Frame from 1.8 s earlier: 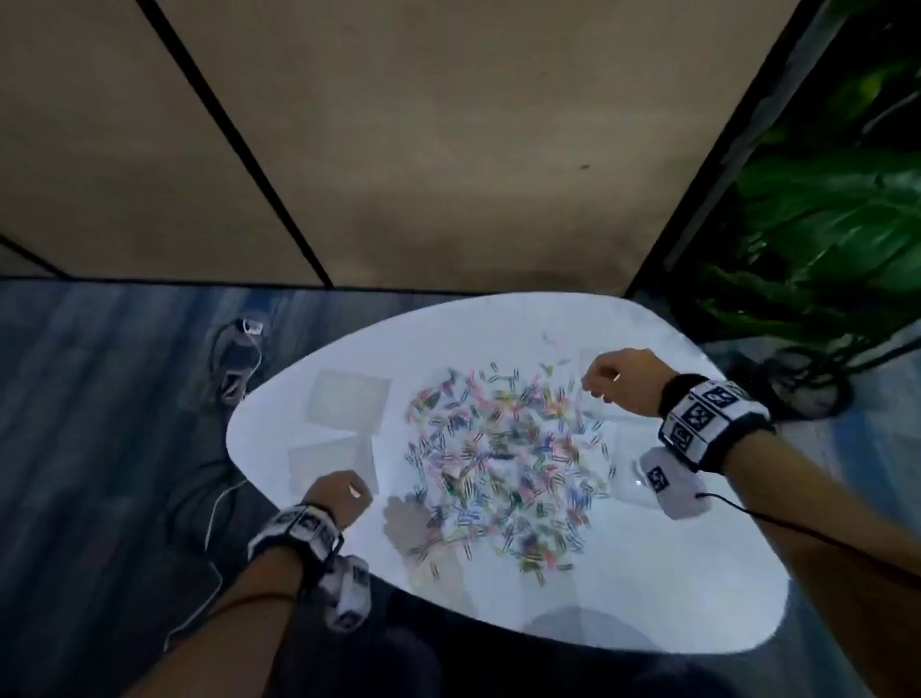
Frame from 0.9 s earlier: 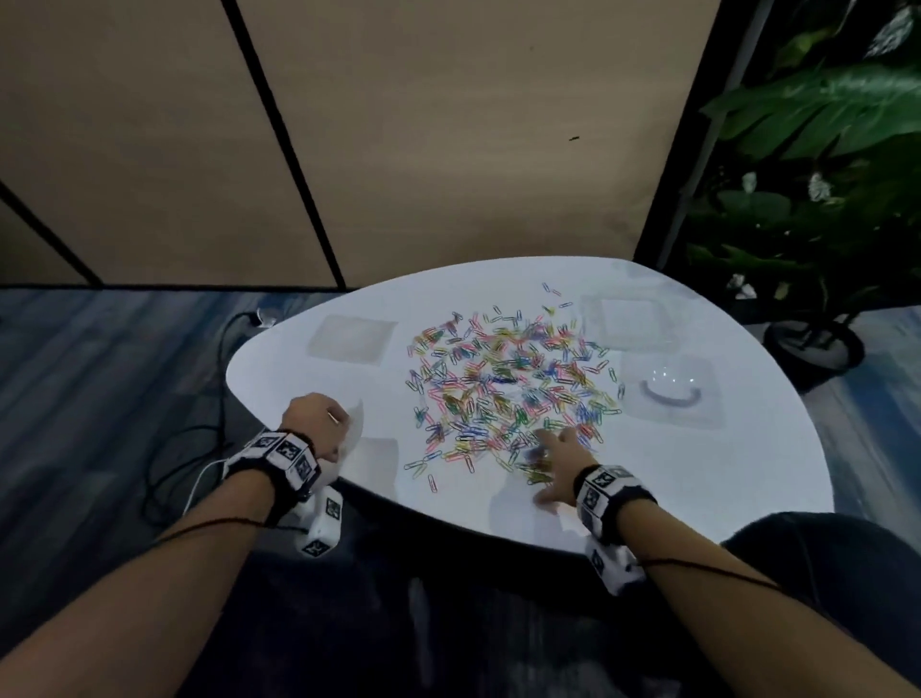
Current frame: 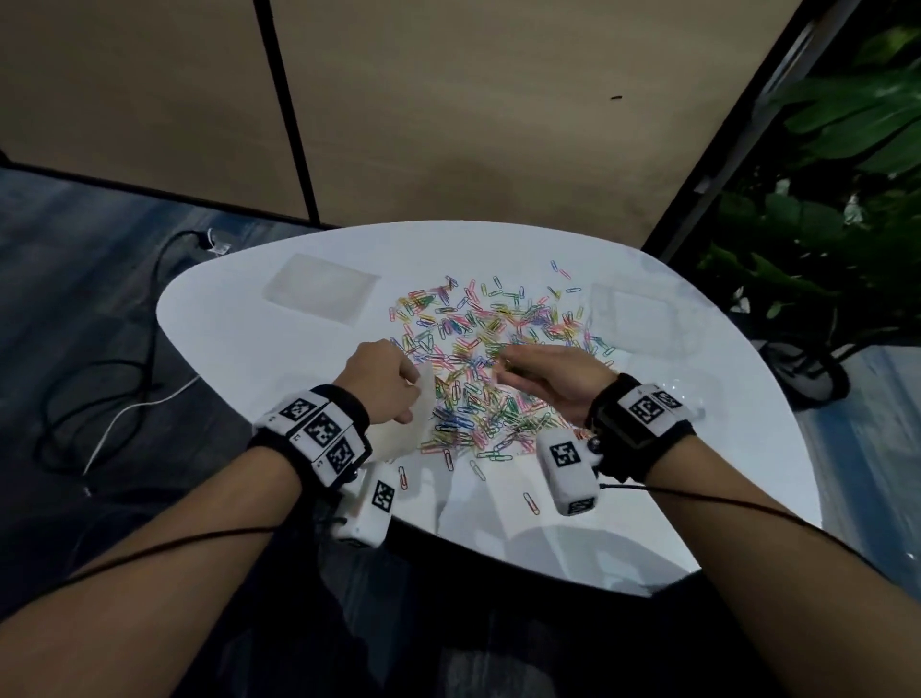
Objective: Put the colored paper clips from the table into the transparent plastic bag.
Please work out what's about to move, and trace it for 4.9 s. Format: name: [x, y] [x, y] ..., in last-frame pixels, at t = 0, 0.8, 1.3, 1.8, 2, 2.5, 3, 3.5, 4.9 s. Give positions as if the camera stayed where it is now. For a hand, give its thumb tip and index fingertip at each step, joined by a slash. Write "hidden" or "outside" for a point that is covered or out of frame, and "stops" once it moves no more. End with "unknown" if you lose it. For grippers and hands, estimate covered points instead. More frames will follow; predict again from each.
transparent plastic bag: [410, 417] [411, 414] [383, 374] [367, 372] [380, 377] [396, 382] [386, 409] [386, 378] [405, 383]
bunch of colored paper clips: [498, 368] [438, 377] hidden hidden hidden hidden hidden hidden hidden
bunch of colored paper clips: hidden hidden hidden hidden [422, 422] [448, 340] [404, 365] hidden hidden
left hand: [411, 386]/[414, 379] [422, 366]/[432, 362] [355, 331]/[374, 327] [345, 337]/[360, 330] [359, 348]/[373, 342] [377, 352]/[389, 358] [387, 354]/[399, 364] [364, 337]/[382, 337] [387, 352]/[401, 357]
right hand: [506, 350]/[498, 357] [429, 375]/[427, 378] [424, 365]/[402, 375] [442, 461]/[404, 427] [439, 431]/[429, 427] [450, 335]/[449, 330] [404, 379]/[403, 366] [429, 356]/[412, 359] [461, 354]/[462, 344]

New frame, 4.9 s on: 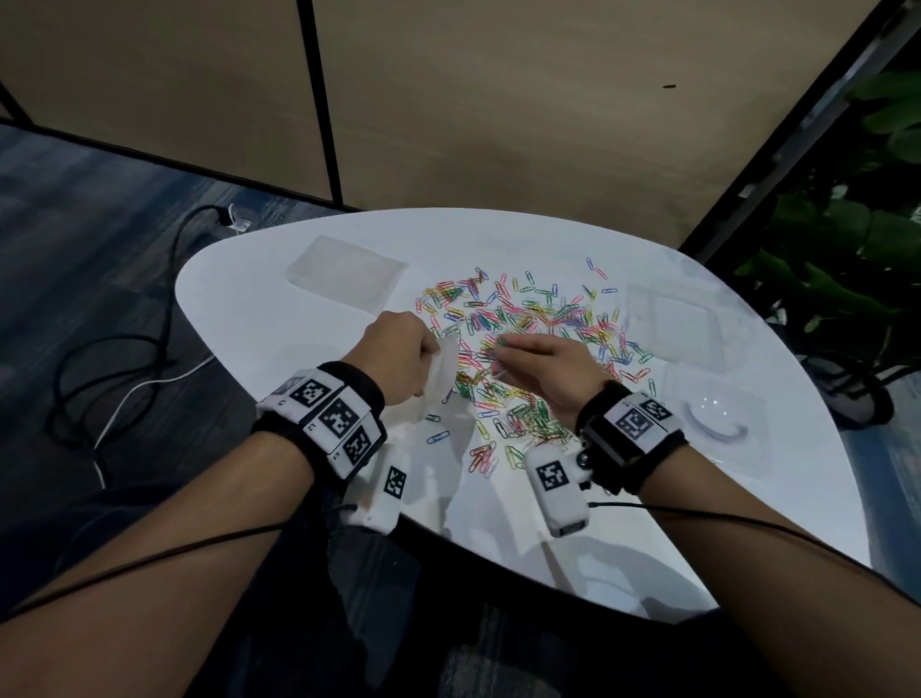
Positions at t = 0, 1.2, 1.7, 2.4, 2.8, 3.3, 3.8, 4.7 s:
transparent plastic bag: [436, 381] [431, 414] [440, 383] [445, 387] [446, 392] [437, 419] [444, 386] [440, 388]
bunch of colored paper clips: [494, 354] [450, 378] hidden hidden hidden hidden hidden hidden
bunch of colored paper clips: hidden hidden hidden [532, 420] [527, 359] [464, 367] hidden hidden
left hand: [421, 347]/[434, 352] [435, 358]/[452, 363] [424, 347]/[440, 359] [426, 358]/[444, 354] [429, 361]/[445, 358] [446, 359]/[469, 369] [428, 345]/[444, 344] [424, 355]/[443, 364]
right hand: [500, 355]/[499, 343] [480, 385]/[444, 384] [550, 527]/[562, 480] [537, 419]/[530, 421] [532, 358]/[530, 349] [468, 375]/[462, 372] [497, 363]/[473, 371] [549, 420]/[537, 419]

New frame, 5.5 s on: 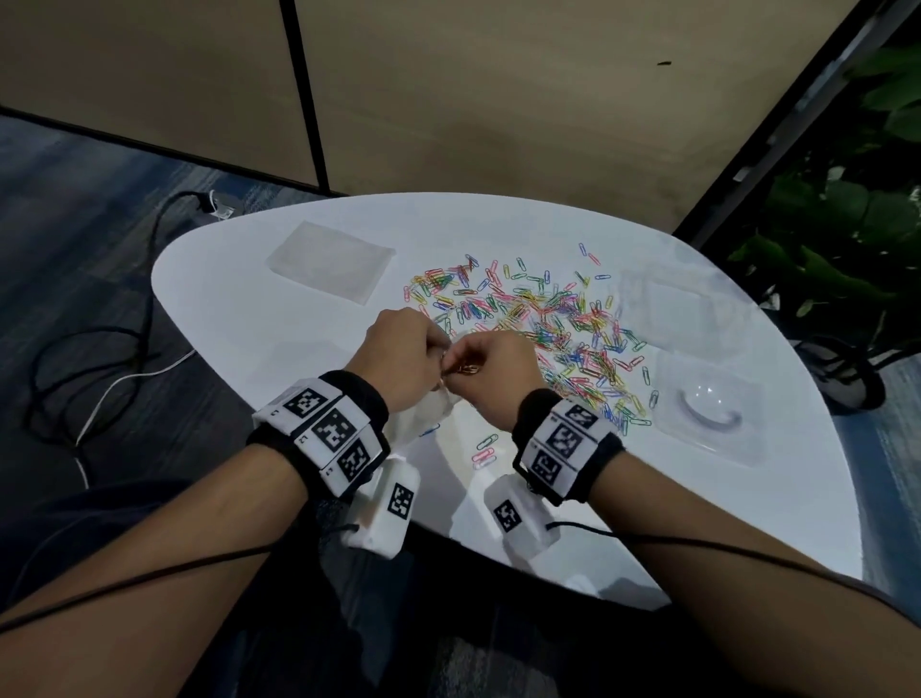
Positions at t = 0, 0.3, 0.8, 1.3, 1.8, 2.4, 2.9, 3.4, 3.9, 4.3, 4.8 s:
transparent plastic bag: [423, 412] [428, 409] [417, 368] [426, 374] [440, 374] [434, 401] [435, 404] [448, 370] [451, 372] [461, 373] [491, 408]
bunch of colored paper clips: hidden hidden hidden [526, 406] [539, 343] [463, 353] hidden hidden hidden hidden hidden
bunch of colored paper clips: hidden hidden hidden hidden hidden hidden hidden hidden [544, 381] [581, 373] [506, 363]
left hand: [428, 352]/[453, 367] [436, 347]/[451, 351] [399, 323]/[419, 324] [409, 333]/[427, 331] [425, 339]/[439, 336] [439, 339]/[463, 356] [442, 340]/[468, 354] [427, 332]/[449, 329] [427, 335]/[449, 338] [441, 340]/[456, 336] [492, 348]/[505, 361]
right hand: [456, 378]/[445, 373] [456, 372]/[436, 381] [503, 495]/[454, 459] [554, 436]/[526, 390] [542, 347]/[541, 332] [462, 366]/[460, 352] [465, 373]/[448, 380] [532, 438]/[498, 412] [553, 406]/[540, 395] [580, 375]/[580, 367] [502, 369]/[499, 365]

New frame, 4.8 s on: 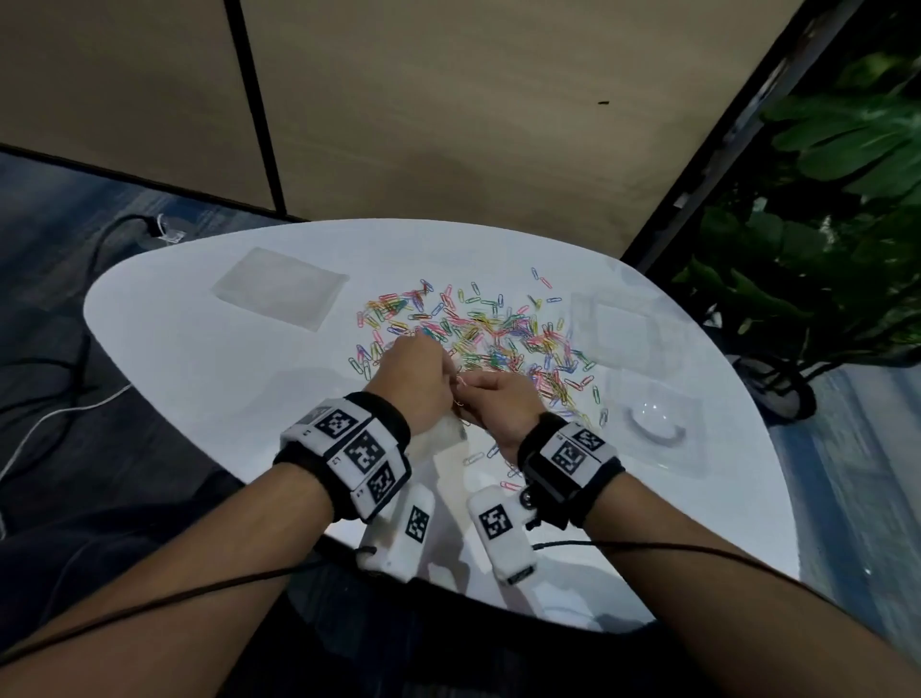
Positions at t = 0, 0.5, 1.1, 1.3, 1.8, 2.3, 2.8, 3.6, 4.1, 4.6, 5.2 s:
transparent plastic bag: [440, 435] [438, 436] [431, 417] [435, 414] [434, 417] [432, 434] [425, 410] [403, 411] [416, 409] [414, 439] [348, 389]
bunch of colored paper clips: hidden hidden hidden [533, 453] [526, 427] [452, 395] hidden hidden hidden hidden hidden
bunch of colored paper clips: hidden hidden hidden hidden hidden hidden [508, 436] [484, 419] [461, 359] hidden hidden
left hand: [440, 375]/[454, 387] [443, 375]/[459, 381] [425, 368]/[441, 364] [428, 370]/[445, 378] [424, 373]/[440, 377] [434, 373]/[445, 385] [406, 366]/[420, 383] [378, 369]/[400, 366] [395, 371]/[410, 382] [414, 376]/[434, 395] [321, 339]/[340, 343]
right hand: [452, 394]/[449, 391] [463, 397]/[441, 404] [554, 512]/[571, 445] [537, 491]/[537, 427] [527, 429]/[525, 426] [461, 397]/[454, 381] [519, 452]/[524, 410] [500, 420]/[493, 425] [464, 346]/[457, 352] [444, 394]/[428, 407] [427, 502]/[445, 460]

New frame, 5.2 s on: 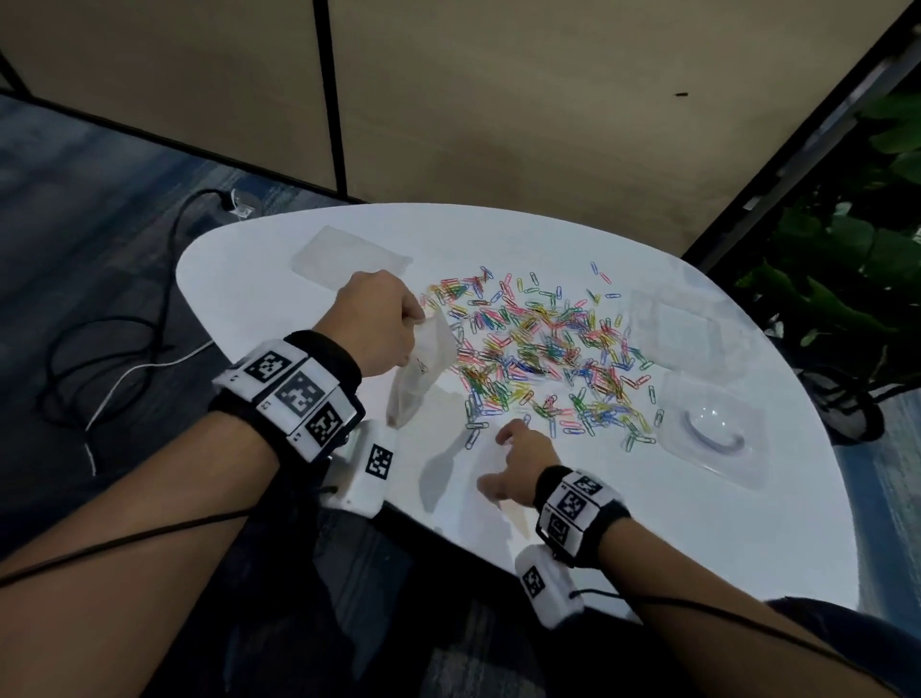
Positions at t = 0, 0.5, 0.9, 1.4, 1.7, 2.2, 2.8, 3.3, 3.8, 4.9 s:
transparent plastic bag: [423, 366] [388, 374] [406, 375] [435, 400] [434, 404] [425, 376] [436, 374] [445, 373] [437, 402] [424, 380]
bunch of colored paper clips: hidden [471, 383] [509, 371] [453, 365] hidden hidden hidden hidden hidden hidden
bunch of colored paper clips: hidden hidden hidden hidden hidden hidden [516, 399] [484, 329] hidden hidden
left hand: [403, 316]/[418, 321] [372, 328]/[391, 329] [392, 335]/[412, 339] [433, 351]/[451, 363] [436, 351]/[458, 360] [409, 328]/[426, 326] [420, 335]/[438, 333] [429, 336]/[447, 340] [439, 340]/[457, 358] [399, 341]/[418, 355]
right hand: [481, 481]/[499, 444] [480, 400]/[465, 363] [512, 372]/[508, 372] [455, 354]/[452, 354] [458, 367]/[449, 381] [480, 397]/[460, 373] [529, 396]/[521, 403] [490, 330]/[489, 316] [474, 364]/[444, 370] [526, 432]/[512, 428]

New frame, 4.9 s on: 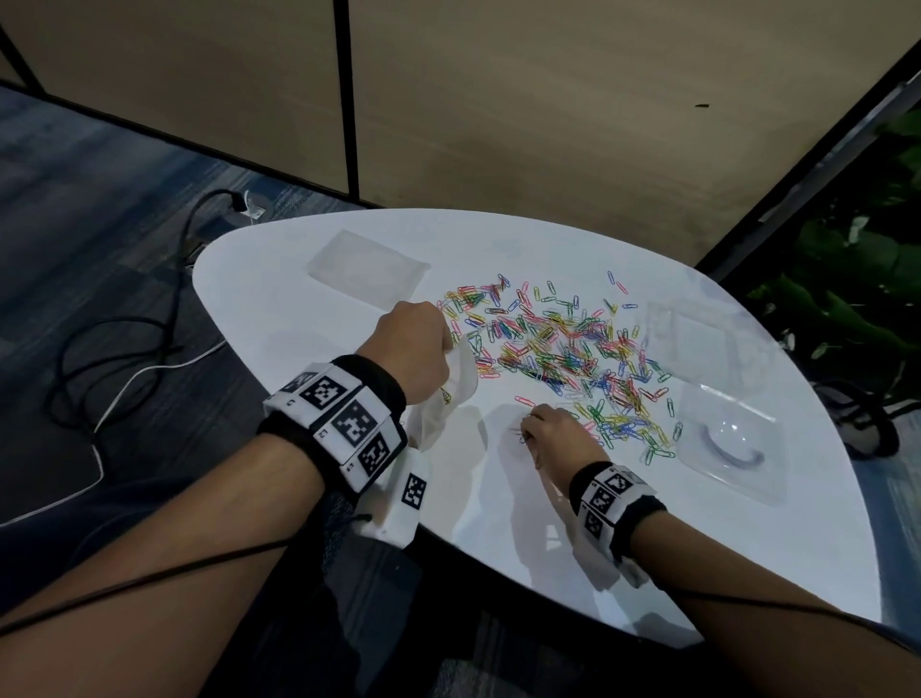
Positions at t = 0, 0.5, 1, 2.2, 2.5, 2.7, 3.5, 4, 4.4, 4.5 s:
transparent plastic bag: [449, 391] [453, 390] [444, 408] [456, 395] [463, 392] [479, 397] stops
bunch of colored paper clips: [527, 430] [530, 350] hidden hidden hidden hidden hidden hidden hidden hidden
bunch of colored paper clips: hidden hidden hidden [584, 411] [580, 356] [518, 360] hidden hidden hidden hidden
bunch of colored paper clips: hidden hidden hidden hidden hidden hidden hidden [550, 385] [570, 396] [576, 391]
left hand: [425, 351]/[442, 366] [428, 353]/[450, 371] [446, 346]/[460, 344] [443, 348]/[460, 346] [448, 349]/[464, 348] [463, 356]/[480, 370] [464, 355]/[484, 353] [445, 351]/[463, 364] [456, 353]/[474, 350] [456, 353]/[474, 352]
right hand: [543, 443]/[530, 439] [534, 344]/[531, 335] [479, 360]/[461, 354] [597, 413]/[586, 420] [581, 359]/[583, 349] [530, 361]/[523, 350] [579, 459]/[623, 390] [559, 403]/[549, 367] [574, 399]/[574, 399] [574, 392]/[576, 389]

